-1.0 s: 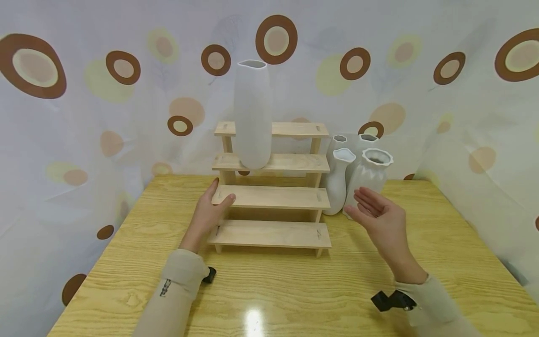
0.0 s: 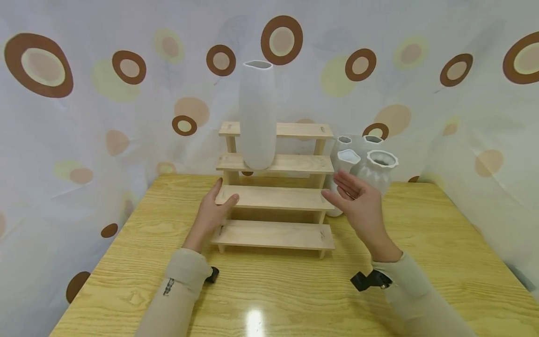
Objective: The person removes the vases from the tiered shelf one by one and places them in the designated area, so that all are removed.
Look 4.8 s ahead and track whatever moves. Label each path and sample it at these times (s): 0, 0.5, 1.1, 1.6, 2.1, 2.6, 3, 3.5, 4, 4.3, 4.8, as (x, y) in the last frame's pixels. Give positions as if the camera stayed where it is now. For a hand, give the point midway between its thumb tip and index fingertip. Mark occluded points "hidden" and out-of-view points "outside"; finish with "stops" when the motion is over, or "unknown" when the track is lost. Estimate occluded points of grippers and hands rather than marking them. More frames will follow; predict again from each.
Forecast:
right hand: (335, 180) (327, 172) (312, 164) (301, 158) (289, 153) (278, 147) (274, 145) (264, 140) (264, 140) (265, 142) (270, 144)

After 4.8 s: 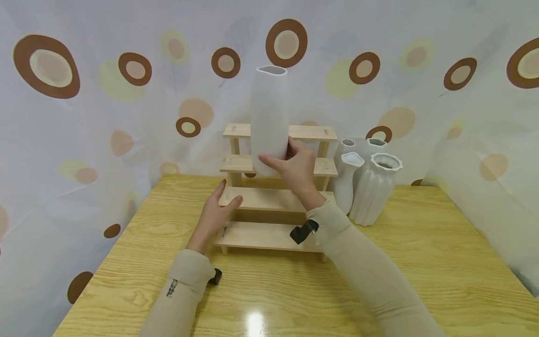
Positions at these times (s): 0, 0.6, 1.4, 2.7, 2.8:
tall smooth white vase: (269, 122) (277, 125) (288, 128) (305, 141) (308, 144)
right hand: (274, 146) (280, 150) (290, 153) (306, 168) (308, 170)

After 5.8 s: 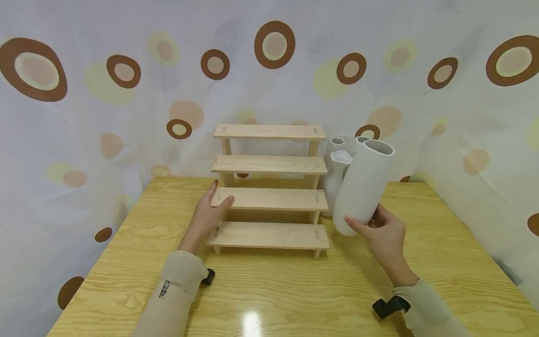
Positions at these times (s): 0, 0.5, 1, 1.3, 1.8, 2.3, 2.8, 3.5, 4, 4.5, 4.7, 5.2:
tall smooth white vase: (363, 187) (356, 190) (352, 192) (350, 194) stops
right hand: (359, 206) (355, 207) (352, 208) (350, 209) (349, 212) (348, 214) (348, 214) (348, 216) (346, 215) stops

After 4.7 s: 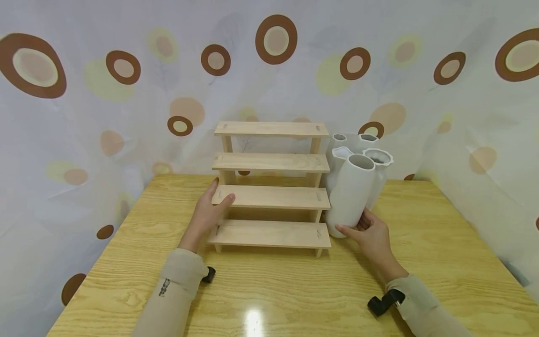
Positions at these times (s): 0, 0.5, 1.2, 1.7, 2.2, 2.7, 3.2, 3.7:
right hand: (347, 212) (346, 212) (356, 212) (360, 215) (363, 220) (363, 222) (361, 222) (359, 220)

